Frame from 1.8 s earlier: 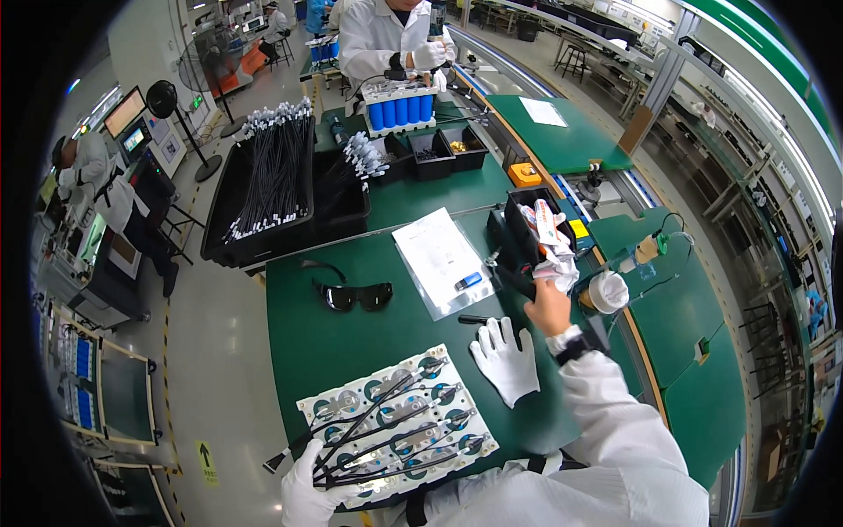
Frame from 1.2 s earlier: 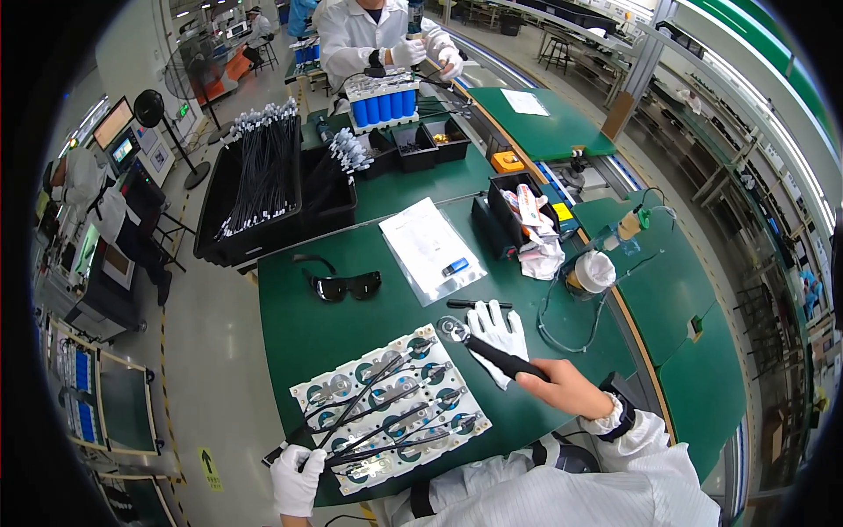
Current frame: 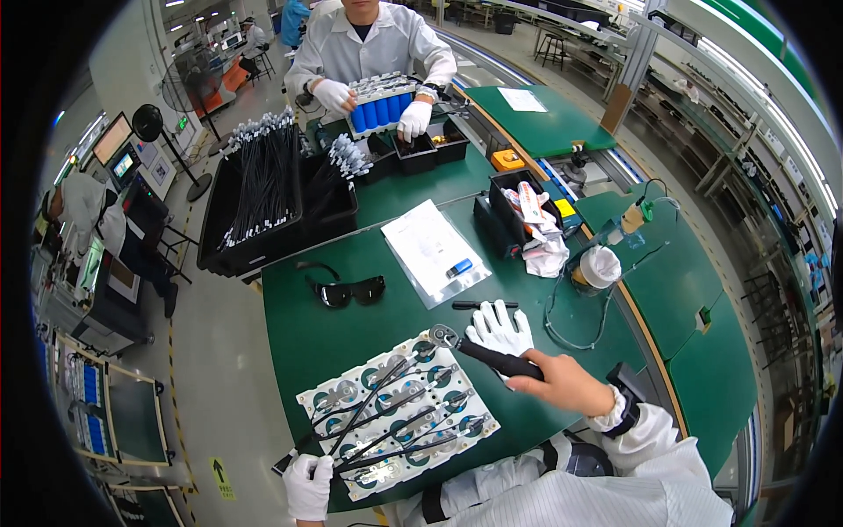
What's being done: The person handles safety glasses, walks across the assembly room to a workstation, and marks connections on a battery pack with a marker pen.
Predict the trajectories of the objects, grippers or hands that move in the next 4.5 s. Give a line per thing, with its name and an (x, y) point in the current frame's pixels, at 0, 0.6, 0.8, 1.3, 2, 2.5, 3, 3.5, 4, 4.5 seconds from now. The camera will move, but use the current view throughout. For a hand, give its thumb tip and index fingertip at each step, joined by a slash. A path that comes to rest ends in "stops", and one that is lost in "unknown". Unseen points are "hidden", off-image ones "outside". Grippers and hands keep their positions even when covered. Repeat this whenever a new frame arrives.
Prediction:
black-handled torque wrench: (490, 356) (520, 366) (535, 383) (525, 376) (517, 385) (524, 390) (511, 254) (492, 259) stops
black marker pen: (483, 304) (483, 304) (483, 304) (483, 304) (483, 304) (483, 304) (483, 304) (475, 303) (489, 323) (471, 434)
left hand: (327, 458)/(318, 469) (340, 473)/(325, 483) (338, 475)/(321, 476) (335, 472)/(326, 470) (333, 461)/(320, 472) (338, 455)/(322, 456) (346, 462)/(328, 469) (353, 456)/(339, 461) (359, 442)/(327, 417) (423, 421)/(419, 405)
right hand: (514, 383)/(524, 369) (556, 386)/(552, 369) (576, 400)/(568, 384) (563, 367)/(556, 360) (560, 387)/(559, 376) (559, 386)/(563, 378) (525, 291)/(531, 285) (482, 306)/(485, 296) (504, 335)/(497, 324) (451, 435)/(432, 430)

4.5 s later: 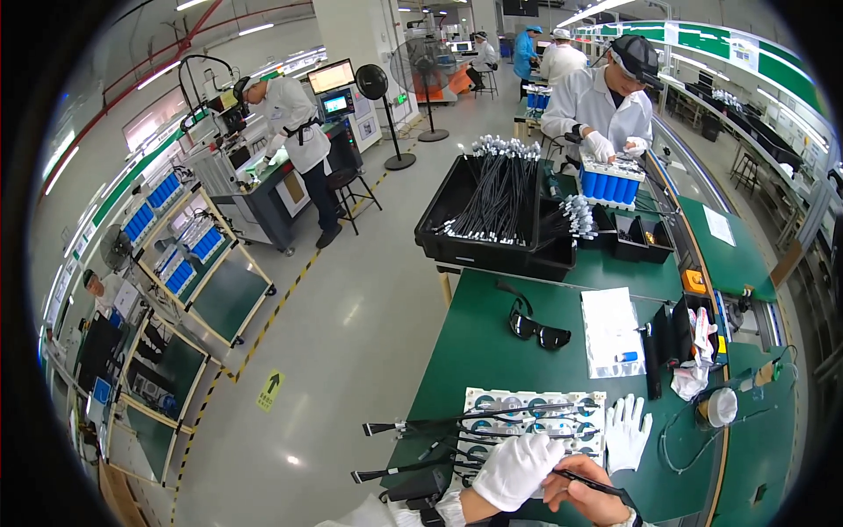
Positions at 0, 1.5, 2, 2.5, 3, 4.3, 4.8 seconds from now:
black marker pen: (587, 482) (621, 422) (635, 428) (669, 427) (623, 470) (615, 475) hidden
left hand: (552, 458)/(558, 445) (514, 406)/(509, 405) (256, 275)/(242, 267) (389, 321)/(396, 326) (532, 397)/(527, 396) (533, 395)/(521, 399) (535, 393)/(520, 396)
right hand: (575, 476)/(558, 467) (589, 406)/(594, 423) (638, 420)/(638, 430) (647, 425)/(649, 417) (596, 454)/(597, 463) (589, 458)/(588, 466) unknown

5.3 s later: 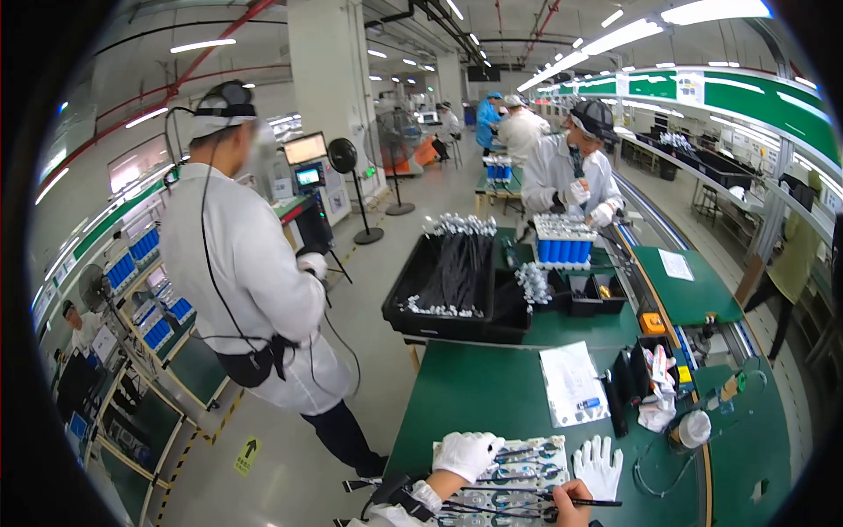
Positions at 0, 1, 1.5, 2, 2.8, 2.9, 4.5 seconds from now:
black marker pen: hidden (583, 482) (591, 490) (588, 501) (609, 508) (609, 507) hidden

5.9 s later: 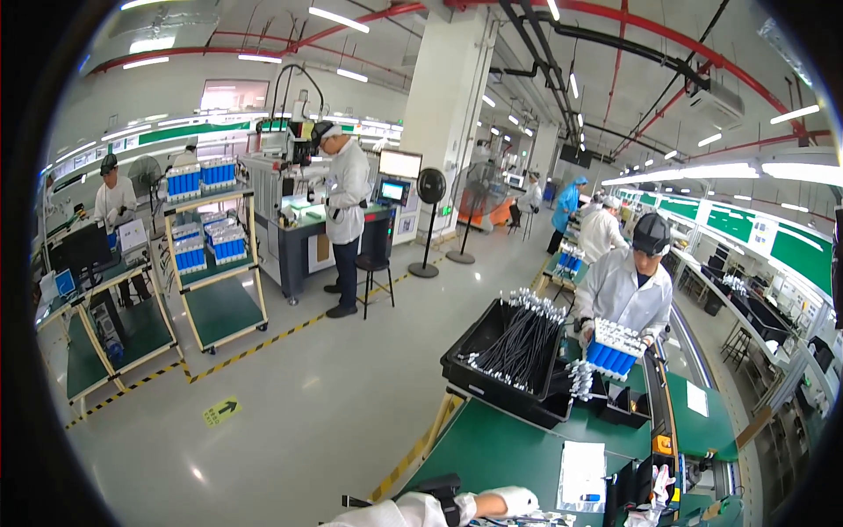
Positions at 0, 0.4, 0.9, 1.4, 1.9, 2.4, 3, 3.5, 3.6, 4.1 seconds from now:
left hand: (535, 505)/(528, 508) (538, 513)/(523, 512) (537, 514)/(524, 513) (538, 522)/(521, 521) (520, 513)/(499, 517) (512, 516)/(498, 517) stops
right hand: outside outside outside outside (597, 523)/outside (576, 519)/(571, 526) (567, 521)/(566, 526) (576, 521)/outside (578, 525)/outside outside

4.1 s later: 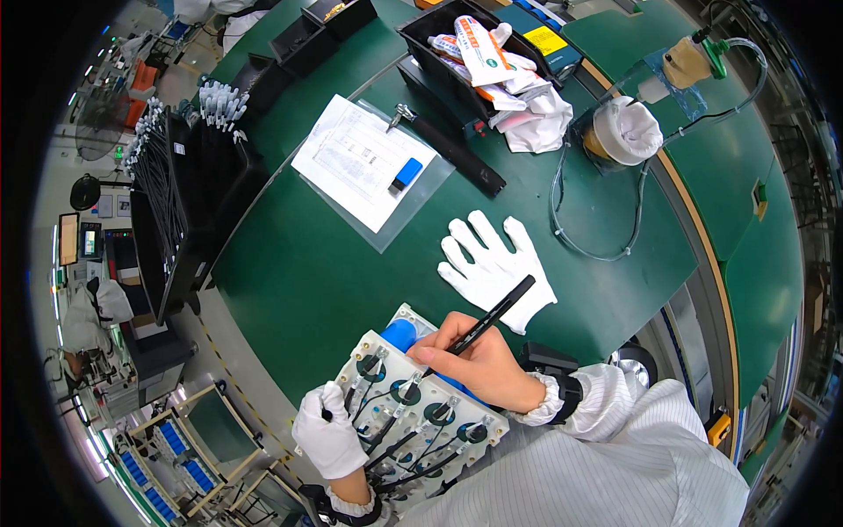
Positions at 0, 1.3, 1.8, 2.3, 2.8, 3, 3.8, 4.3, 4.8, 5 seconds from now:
black marker pen: (482, 324) (500, 325) (481, 326) (486, 319) (518, 346) (518, 349) (529, 344) (547, 370) (552, 357) (567, 368)
right hand: (424, 355)/(437, 356) (441, 350)/(449, 353) (422, 355)/(434, 356) (427, 345)/(439, 348) (463, 374)/(477, 374) (460, 378)/(470, 377) (477, 369)/(491, 372) (492, 398)/(503, 400) (501, 382)/(511, 383) (484, 399)/(504, 396)

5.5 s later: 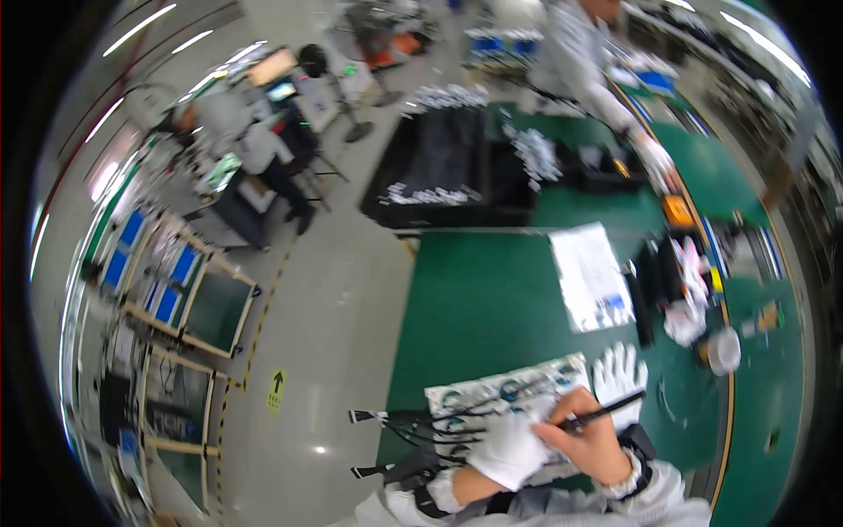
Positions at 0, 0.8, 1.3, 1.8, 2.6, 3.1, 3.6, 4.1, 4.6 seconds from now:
black marker pen: (595, 414) (570, 445) (616, 341) (612, 327) (616, 338) (617, 338) (629, 322) (635, 323) (617, 321)
left hand: (548, 433)/(551, 409) (562, 449)/(565, 427) (477, 403)/(454, 378) stops
right hand: (537, 436)/(554, 427) (589, 435)/(595, 446) (641, 358)/(633, 355) (619, 347)/(615, 347) (627, 349)/(621, 351) (628, 352)/(621, 353) (634, 341)/(631, 336) (636, 333)/(637, 329) (625, 324)/(628, 320)

